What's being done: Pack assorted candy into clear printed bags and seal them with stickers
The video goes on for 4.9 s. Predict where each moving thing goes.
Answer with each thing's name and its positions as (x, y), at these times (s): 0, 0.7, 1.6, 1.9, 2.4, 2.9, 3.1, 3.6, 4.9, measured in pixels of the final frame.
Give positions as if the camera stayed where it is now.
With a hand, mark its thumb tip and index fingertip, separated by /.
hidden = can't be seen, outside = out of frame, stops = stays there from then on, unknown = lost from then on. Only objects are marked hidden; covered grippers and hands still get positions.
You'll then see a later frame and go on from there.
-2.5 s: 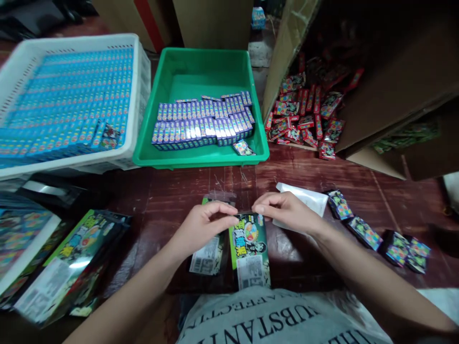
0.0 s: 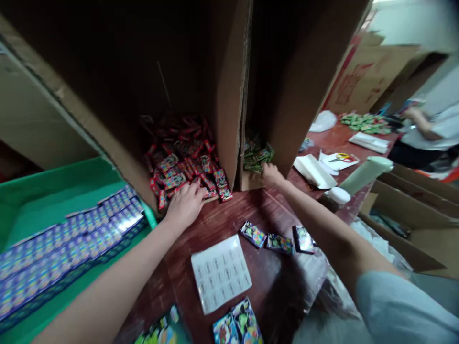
clear printed candy bag: (165, 330) (165, 330) (165, 330) (165, 330) (165, 330) (165, 330) (165, 330) outside outside
blue candy box: (225, 331) (225, 331) (225, 331) (225, 331) (225, 331) (225, 329) (225, 328) outside hidden
purple candy box: (246, 321) (246, 321) (246, 321) (246, 321) (246, 321) (264, 341) (268, 335) hidden outside
red candy box: hidden hidden (279, 307) (277, 303) (292, 314) (272, 316) (278, 310) (269, 298) (275, 336)
green candy box: hidden (263, 196) (299, 296) (301, 283) (300, 294) (286, 302) (291, 294) (286, 300) hidden
left hand: (202, 201)/(206, 193) (206, 197)/(209, 198) (295, 337)/(273, 289) (282, 326)/(280, 271) (297, 336)/(290, 285) (277, 343)/(266, 296) outside/(266, 293) outside outside
right hand: (259, 178)/(263, 165) (267, 204)/(267, 190) (316, 306)/(285, 280) (296, 297)/(287, 261) (310, 319)/(282, 271) (297, 332)/(271, 275) (303, 332)/(276, 269) outside outside/(249, 336)

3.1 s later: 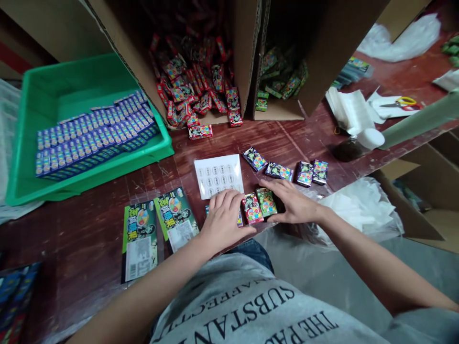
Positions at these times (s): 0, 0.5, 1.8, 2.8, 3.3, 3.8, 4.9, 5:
clear printed candy bag: (176, 220) (190, 230) (205, 234) (217, 232) (217, 231) (217, 220) (214, 233) (214, 233)
blue candy box: (209, 210) (217, 223) hidden hidden hidden hidden hidden hidden
purple candy box: (239, 217) hidden (227, 226) hidden hidden hidden hidden hidden
red candy box: (252, 208) (248, 200) (245, 220) (232, 223) hidden hidden hidden hidden
green candy box: (267, 202) (261, 204) hidden (243, 220) (238, 219) (217, 192) hidden hidden
left hand: (253, 229)/(246, 196) (158, 240)/(196, 231) (200, 256)/(195, 221) (214, 251)/(203, 219) (214, 249)/(204, 218) (215, 229)/(192, 200) (195, 199)/(197, 200) (195, 198)/(197, 200)
right hand: (268, 225)/(259, 183) (221, 250)/(209, 219) (241, 240)/(225, 216) (245, 246)/(226, 206) (247, 237)/(228, 207) (227, 212)/(223, 188) (206, 196)/(209, 197) (207, 194)/(210, 195)

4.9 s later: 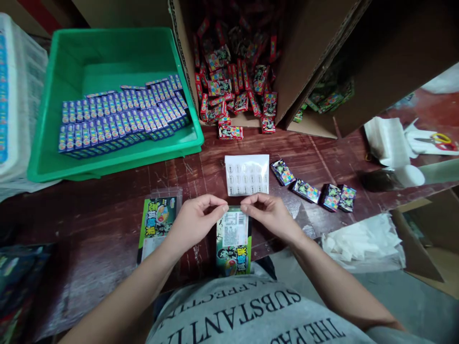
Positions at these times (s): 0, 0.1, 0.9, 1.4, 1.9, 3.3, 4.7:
clear printed candy bag: (234, 241) (233, 241) (229, 227) (229, 227) (229, 227) (229, 227) (231, 256)
white sticker sheet: (247, 175) (247, 175) (240, 169) (240, 162) (244, 164) (246, 165) (246, 168)
left hand: (228, 207)/(228, 208) (229, 207)/(229, 208) (237, 152)/(236, 147) (226, 137)/(224, 143) (241, 166)/(246, 161) (233, 167)/(238, 161) (223, 234)/(228, 213)
right hand: (243, 208)/(242, 207) (243, 206)/(243, 206) (253, 154)/(255, 149) (255, 142)/(256, 147) (256, 147)/(258, 148) (259, 158)/(258, 139) (230, 229)/(224, 190)

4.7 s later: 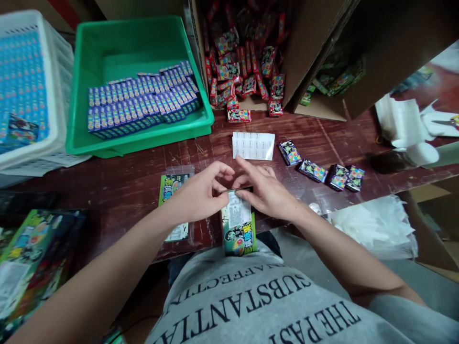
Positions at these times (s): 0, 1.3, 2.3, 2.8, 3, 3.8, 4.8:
clear printed candy bag: (238, 225) (60, 269) (59, 282) (60, 255) (66, 240) hidden hidden
stack of filled candy bags: (39, 260) (39, 260) (93, 280) (80, 261) (81, 247) outside outside
left hand: (232, 196)/(236, 178) outside outside/(31, 303) (55, 303)/outside (61, 284)/outside outside outside
right hand: (238, 193)/(233, 155) outside/(11, 240) (67, 285)/outside (56, 281)/outside (7, 285)/outside outside (91, 246)/(47, 227)

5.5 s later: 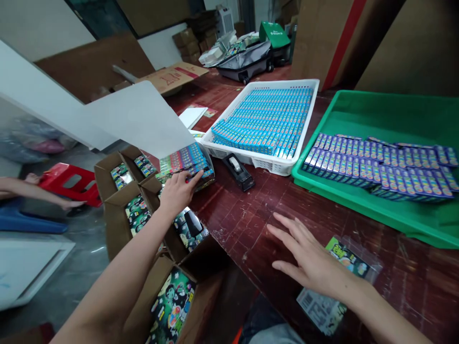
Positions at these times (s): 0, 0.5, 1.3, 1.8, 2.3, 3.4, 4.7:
clear printed candy bag: (333, 290) (333, 290) (333, 290) (333, 290) (329, 272) (352, 302) (350, 300)
stack of filled candy bags: (194, 176) (196, 172) (192, 173) (186, 176) (198, 163) stops
left hand: (193, 185)/(201, 172) (203, 181)/(198, 164) (180, 169)/(179, 168) (175, 175)/(177, 171) (260, 204)/(253, 185) (408, 322)/(407, 300) (349, 245)/(343, 230)
right hand: (278, 261)/(268, 229) (280, 273)/(268, 240) (359, 278)/(350, 242) (350, 275)/(342, 240) (361, 253)/(360, 236) (427, 318)/(435, 320) (391, 265)/(381, 248)

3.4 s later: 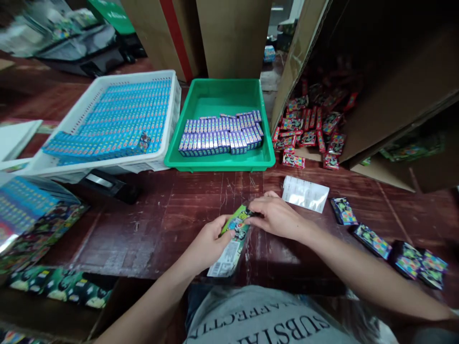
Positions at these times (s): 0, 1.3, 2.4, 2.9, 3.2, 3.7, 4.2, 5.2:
clear printed candy bag: (231, 243) (229, 242) (230, 227) stops
blue candy box: hidden hidden hidden (133, 131) (212, 180) (267, 217) (267, 217) (269, 224)
purple candy box: hidden hidden hidden (220, 107) (235, 147) (271, 246) stops
red candy box: (293, 161) (293, 161) (293, 161) (293, 161) (293, 161) (298, 154) (317, 162) (308, 231)
left hand: (239, 235)/(244, 220) (208, 208)/(208, 199) (148, 152)/(152, 142) (140, 128)/(131, 116) (211, 185)/(217, 151) (298, 171)/(304, 165) (327, 172)/(323, 162) (264, 244)/(275, 212)
right hand: (246, 224)/(251, 222) (230, 206)/(223, 198) (209, 140)/(204, 130) (217, 105)/(218, 102) (256, 162)/(253, 160) (341, 195)/(347, 174) (366, 154)/(376, 157) (323, 264)/(332, 232)

